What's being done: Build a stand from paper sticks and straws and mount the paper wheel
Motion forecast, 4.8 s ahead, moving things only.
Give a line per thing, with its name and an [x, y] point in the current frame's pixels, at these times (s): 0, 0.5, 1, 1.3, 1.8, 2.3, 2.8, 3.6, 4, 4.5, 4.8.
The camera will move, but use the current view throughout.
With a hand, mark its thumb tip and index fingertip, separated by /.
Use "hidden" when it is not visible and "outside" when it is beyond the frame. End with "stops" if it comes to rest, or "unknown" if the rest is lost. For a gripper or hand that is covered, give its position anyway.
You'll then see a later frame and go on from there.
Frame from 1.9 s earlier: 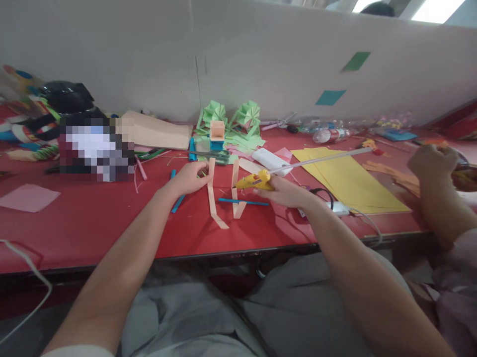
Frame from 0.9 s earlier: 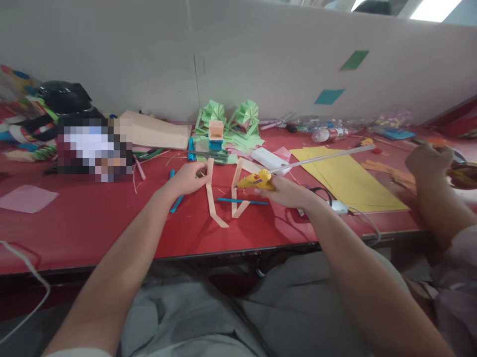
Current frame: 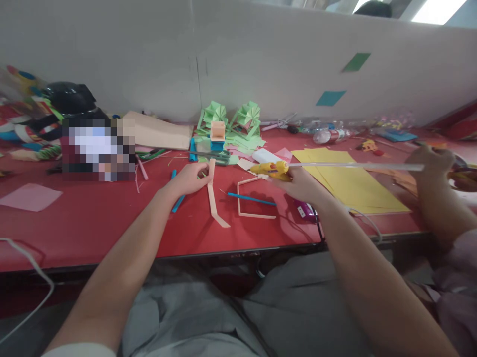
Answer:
yellow hot glue gun: [274, 170] [273, 162] [263, 166] stops
bent peach paper stick: [212, 194] [211, 194] [211, 195] [211, 195] [211, 197] [212, 199] [212, 201] [212, 201] [203, 201] [191, 202] [191, 202]
blue paper straw: [251, 199] [251, 199] [251, 199] [251, 199] [248, 199] [229, 188] [226, 188] [233, 187] [228, 188] [217, 186] [217, 188]
left hand: [212, 177]/[211, 178] [212, 177]/[211, 177] [212, 177]/[211, 177] [211, 177]/[210, 177] [213, 178]/[210, 178] [215, 181]/[211, 180] [215, 183]/[213, 180] [215, 187]/[213, 184] [209, 187]/[206, 186] [199, 187]/[196, 181] [199, 187]/[197, 182]
right hand: [268, 179]/[267, 175] [266, 171]/[271, 168] [257, 175]/[264, 171] [262, 186]/[269, 176] [250, 199]/[247, 198] [234, 189]/[229, 188] [232, 188]/[226, 189] [232, 193]/[242, 198] [241, 205]/[242, 204] [238, 210]/[235, 199] [243, 214]/[236, 200]

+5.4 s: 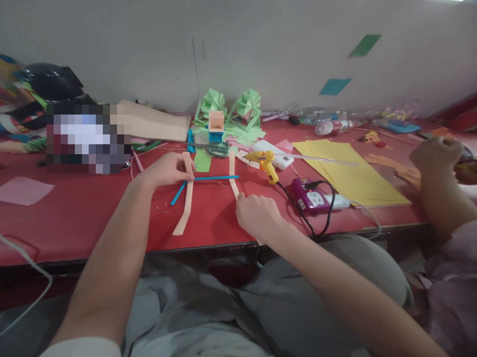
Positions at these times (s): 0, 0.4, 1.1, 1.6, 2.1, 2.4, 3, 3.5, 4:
right hand: [245, 205]/[244, 204] [242, 205]/[240, 198] [239, 202]/[241, 202] [243, 181]/[240, 174] [239, 176]/[234, 170] [240, 177]/[235, 175] [237, 178]/[235, 176] stops

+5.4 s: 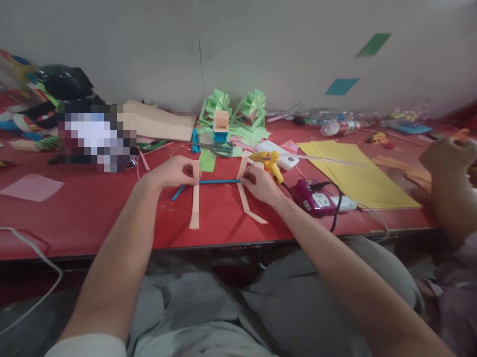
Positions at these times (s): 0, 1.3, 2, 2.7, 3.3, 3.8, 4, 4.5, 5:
yellow hot glue gun: [270, 161] [270, 161] [270, 161] [274, 159] [224, 185] [217, 194] [217, 194] [219, 194] [267, 180]
blue paper straw: [180, 190] [180, 190] [180, 167] [165, 194] [177, 222] stops
left hand: [201, 183]/[198, 181] [193, 180]/[194, 171] [171, 183]/[168, 184] [176, 209]/[180, 196] [192, 223]/[193, 222] stops
right hand: [242, 178]/[242, 180] [242, 179]/[241, 182] [249, 182]/[251, 185] [277, 170]/[279, 166] [230, 197]/[235, 191] [227, 203]/[222, 195] [228, 202]/[221, 194] [230, 202]/[224, 193] [272, 192]/[275, 185]

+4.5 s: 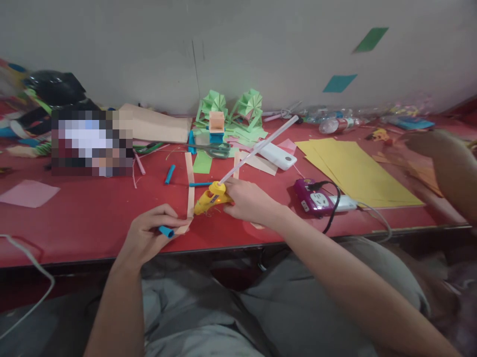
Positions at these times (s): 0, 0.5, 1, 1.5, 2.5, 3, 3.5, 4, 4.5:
yellow hot glue gun: [213, 196] [262, 181] [267, 190] [269, 190] [270, 165] stops
blue paper straw: [166, 231] [166, 231] [166, 230] [166, 230] [166, 221] [174, 192] [206, 197] [208, 198] [210, 203]
left hand: [187, 226]/[189, 224] [186, 227]/[189, 225] [186, 227]/[188, 226] [186, 227]/[188, 226] [181, 230]/[185, 208] [172, 211]/[180, 202] [201, 201]/[205, 194] [195, 198]/[197, 197] [178, 227]/[179, 214]
right hand: [226, 204]/[219, 195] [268, 192]/[271, 186] [276, 200]/[280, 194] [280, 200]/[281, 195] [266, 177]/[271, 171] [276, 185]/[276, 187] [230, 193]/[224, 194] [224, 197]/[221, 200] [222, 199]/[221, 203]

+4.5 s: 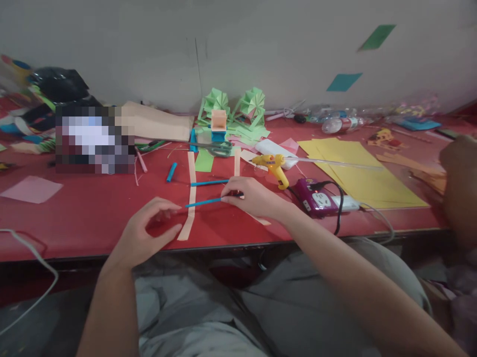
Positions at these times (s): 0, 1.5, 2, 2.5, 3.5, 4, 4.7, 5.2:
bent peach paper stick: [237, 174] [237, 174] [243, 195] [241, 196] [240, 195] [240, 194] [240, 200] [248, 204]
blue paper straw: [214, 182] [214, 182] [214, 182] [214, 182] [214, 182] [214, 182] [216, 184] [224, 187]
blue paper straw: [212, 201] [220, 212] [222, 212] [221, 212] [219, 213] [218, 213] [215, 217] [223, 221]
left hand: [180, 225]/[181, 212] [200, 215]/[195, 221] [200, 214]/[193, 220] [199, 214]/[193, 220] [193, 216]/[193, 219] [196, 214]/[189, 219] [194, 186]/[192, 182] [203, 189]/[200, 187]
right hand: [224, 198]/[223, 202] [229, 204]/[226, 208] [260, 215]/[259, 219] [249, 213]/[253, 219] [249, 214]/[245, 220] [245, 214]/[247, 211] [238, 181]/[240, 182] [246, 184]/[248, 186]

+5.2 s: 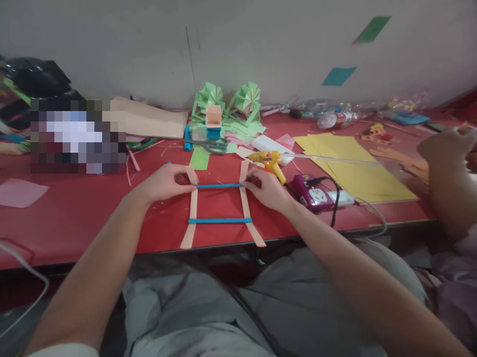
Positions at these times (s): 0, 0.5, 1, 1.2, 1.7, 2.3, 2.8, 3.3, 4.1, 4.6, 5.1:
bent peach paper stick: [194, 203] [189, 204] [191, 201] [192, 193] [211, 202] [233, 200] [234, 201] [237, 206] stops
bent peach paper stick: [244, 202] [240, 210] [241, 201] [235, 178] [206, 166] [201, 172] [197, 176] [192, 190] [191, 196] stops
blue paper straw: [220, 185] [218, 189] [217, 184] [209, 168] [192, 184] [206, 195] [205, 201] [208, 214] stops
blue paper straw: [220, 220] [212, 225] [217, 217] [219, 199] [225, 181] [229, 177] [226, 178] [222, 184] stops
left hand: [199, 188]/[195, 186] [198, 187]/[193, 188] [194, 184]/[191, 185] [187, 176]/[185, 176] [195, 203]/[188, 200] [157, 185]/[160, 184] [191, 155]/[194, 153] [202, 177]/[201, 171] [202, 180]/[199, 178] stops
right hand: [243, 181]/[245, 184] [240, 190]/[246, 193] [243, 181]/[244, 185] [254, 183]/[251, 185] [237, 205]/[248, 207] [245, 193]/[249, 195] [247, 188]/[249, 194] [245, 189]/[248, 193] [242, 186]/[249, 193] [241, 186]/[250, 191] [241, 188]/[246, 194]

